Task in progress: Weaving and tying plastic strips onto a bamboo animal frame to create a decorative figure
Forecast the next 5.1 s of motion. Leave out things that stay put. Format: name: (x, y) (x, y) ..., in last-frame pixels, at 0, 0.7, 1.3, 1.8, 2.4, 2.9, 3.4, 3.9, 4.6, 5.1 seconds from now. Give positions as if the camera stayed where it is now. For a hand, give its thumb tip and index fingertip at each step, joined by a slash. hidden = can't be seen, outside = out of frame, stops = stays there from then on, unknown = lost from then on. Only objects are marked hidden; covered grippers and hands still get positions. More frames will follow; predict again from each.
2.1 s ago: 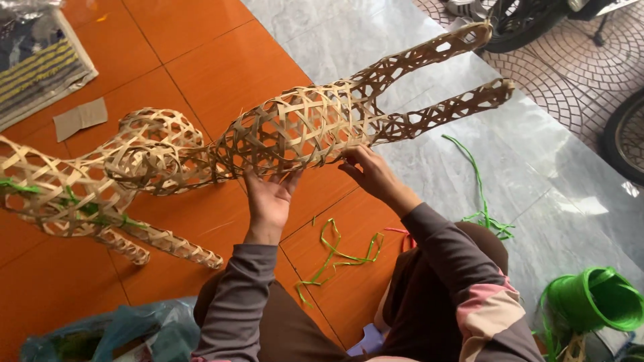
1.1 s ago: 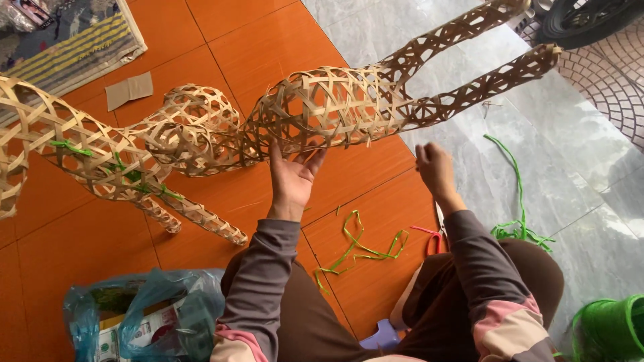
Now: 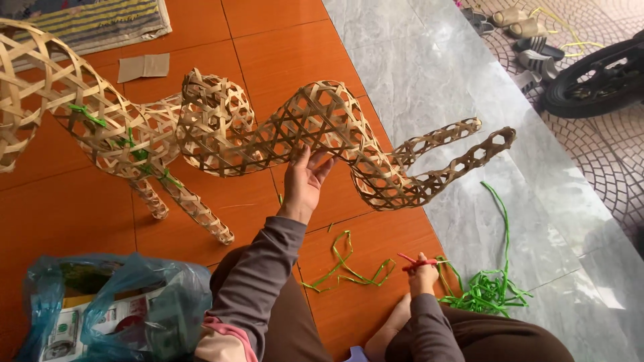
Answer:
woven bamboo animal frame with two legs: (322, 129) (329, 140) (317, 138) (330, 150) (321, 150) (331, 153) (323, 156) (352, 167) (351, 164) (370, 148)
red-handled scissors: (421, 263) (375, 212) (376, 238) (379, 225) (379, 222) (386, 219) (485, 232) (447, 261) stops
left hand: (306, 145)/(306, 145) (332, 167)/(328, 165) (307, 153)/(302, 154) (315, 156)/(322, 159) (314, 163)/(312, 172) (323, 167)/(317, 173) (306, 152)/(317, 158) (348, 190)/(328, 187) (326, 177)/(325, 142) (342, 189)/(322, 151)
right hand: (418, 251)/(423, 258) (366, 200)/(385, 202) (391, 230)/(398, 220) (401, 214)/(405, 203) (391, 208)/(401, 202) (393, 209)/(399, 205) (490, 205)/(490, 204) (427, 221)/(439, 218) (378, 204)/(360, 188) (374, 203)/(367, 186)

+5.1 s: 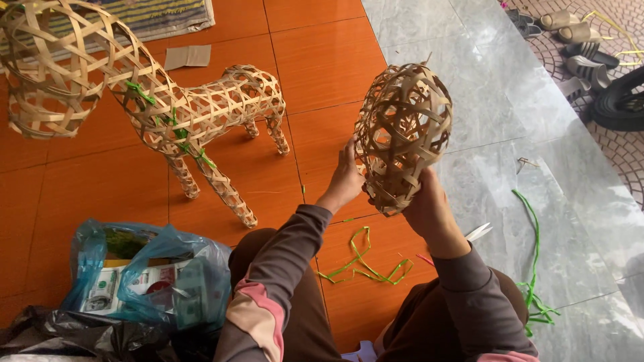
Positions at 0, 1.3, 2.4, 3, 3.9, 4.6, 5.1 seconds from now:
woven bamboo animal frame with two legs: (402, 136) (401, 127) (407, 129) (410, 122) (422, 130) stops
left hand: (371, 177)/(354, 137) (385, 162)/(372, 104) (356, 156)/(372, 125) (386, 174)/(378, 117) (385, 179)/(383, 125) (381, 178)/(379, 125) (385, 181)/(385, 127)
right hand: (403, 188)/(397, 170) (365, 198)/(397, 169) (381, 206)/(417, 177) (403, 201)/(440, 161) (402, 204)/(446, 178) (404, 207)/(430, 166) (409, 206)/(431, 172)

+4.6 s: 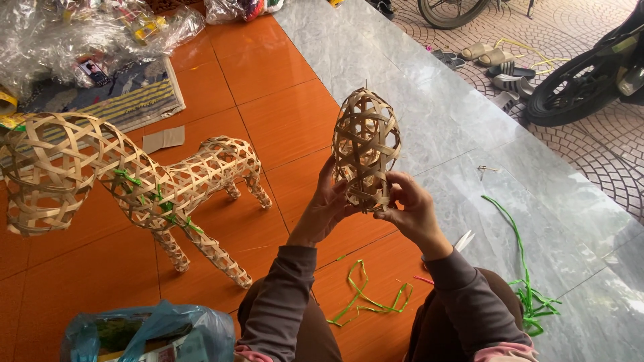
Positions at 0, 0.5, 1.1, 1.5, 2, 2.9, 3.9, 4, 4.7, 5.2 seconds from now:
left hand: (345, 193)/(335, 153) (347, 194)/(339, 153) (347, 193)/(337, 151) (368, 205)/(335, 161) (359, 204)/(331, 162) (360, 205)/(332, 167) (354, 200)/(334, 166) (356, 201)/(335, 167) (359, 196)/(363, 173) (367, 189)/(367, 174)
right hand: (372, 215)/(382, 176) (375, 213)/(385, 181) (382, 199)/(384, 180) (366, 201)/(371, 188) (365, 201)/(365, 198) (362, 202)/(360, 198) (374, 196)/(373, 196) (374, 194)/(373, 194) (396, 175)/(395, 174) (369, 206)/(386, 189)

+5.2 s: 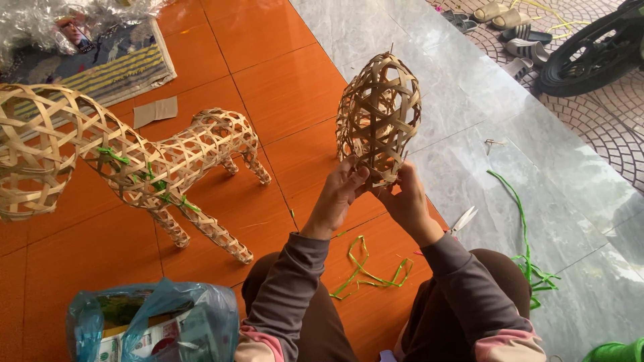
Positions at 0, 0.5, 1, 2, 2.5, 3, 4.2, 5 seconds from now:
woven bamboo animal frame with two legs: (379, 121) (375, 121) (369, 120) (369, 123) (378, 131) (373, 145) (339, 146) (326, 173)
left hand: (372, 166)/(372, 149) (367, 168)/(364, 151) (351, 163)/(359, 151) (353, 168)/(361, 155) (370, 180)/(372, 170) (367, 194)/(336, 155) (327, 178)/(312, 160) (305, 197)/(305, 191)
right hand: (372, 183)/(391, 164) (363, 182)/(377, 172) (390, 171)/(392, 156) (390, 167)/(383, 159) (407, 148)/(404, 124) (385, 168)/(398, 127) (415, 150)/(407, 144) (436, 243)/(448, 240)

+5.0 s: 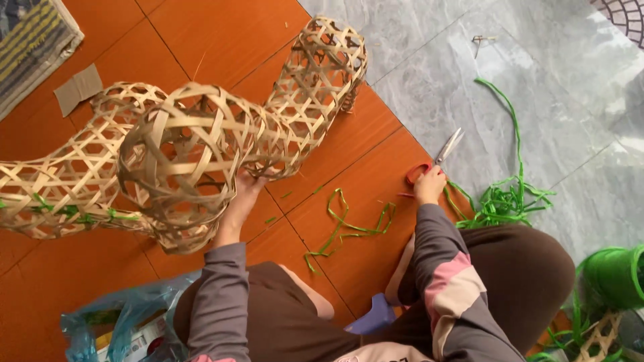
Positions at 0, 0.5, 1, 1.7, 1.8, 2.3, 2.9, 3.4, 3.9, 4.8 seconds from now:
woven bamboo animal frame with two legs: (272, 136) (282, 127) (275, 139) (247, 142) (226, 141) (230, 182) (349, 49) (369, 35) (365, 47) (288, 193)
red-handled scissors: (435, 165) (410, 148) (297, 219) (337, 226) (390, 169) (348, 254) stops
left hand: (254, 172)/(252, 163) (248, 167)/(232, 155) (223, 176)/(200, 158) (247, 186)/(221, 156) (243, 191)/(218, 163) (235, 230)/(204, 192) (316, 211)/(270, 161) (307, 201)/(278, 151) (329, 219)/(307, 161) (268, 238)/(281, 233)
right hand: (422, 174)/(434, 169) (404, 139)/(413, 140) (306, 229)/(312, 192) (335, 186)/(339, 200) (364, 160)/(373, 162) (356, 223)/(377, 214) (377, 121)/(374, 124) (403, 107)/(393, 111) (395, 118)/(392, 126) (362, 163)/(380, 133)

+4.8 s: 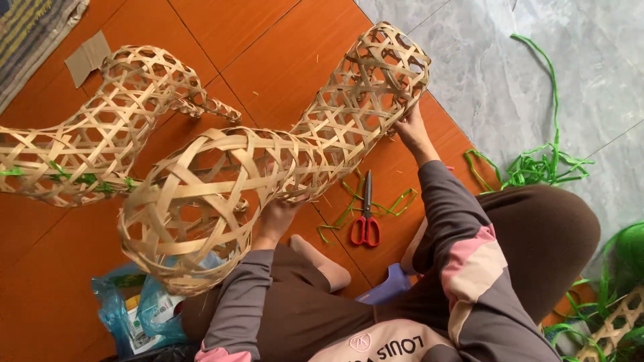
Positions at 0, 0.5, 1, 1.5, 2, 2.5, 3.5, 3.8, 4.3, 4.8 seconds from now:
woven bamboo animal frame with two legs: (307, 151) (302, 157) (280, 131) (239, 104) (254, 101) (265, 104) (308, 101) (320, 105) (286, 86) (229, 62)
red-handled scissors: (365, 213) (365, 213) (366, 202) (454, 145) (523, 92) (485, 122) hidden hidden (408, 200) (408, 200)
narrow woven bamboo leg piece: hidden hidden hidden (551, 347) (551, 347) (551, 347) (551, 347) (589, 330) outside (342, 346)
left hand: (288, 196)/(301, 190) (292, 198)/(309, 193) (296, 173)/(260, 151) (241, 131)/(228, 128) (242, 130)/(256, 138) (259, 130)/(260, 130) (293, 147)/(274, 123) (306, 143)/(287, 120) (284, 125)/(264, 106) (255, 114)/(226, 102)
right hand: (383, 120)/(402, 87) (385, 152)/(399, 147) (364, 222)/(369, 214) (435, 135)/(447, 136) (484, 99)/(530, 90) (467, 116)/(479, 123) (568, 268)/(563, 265) (533, 244)/(555, 242) outside (399, 93)/(386, 78)

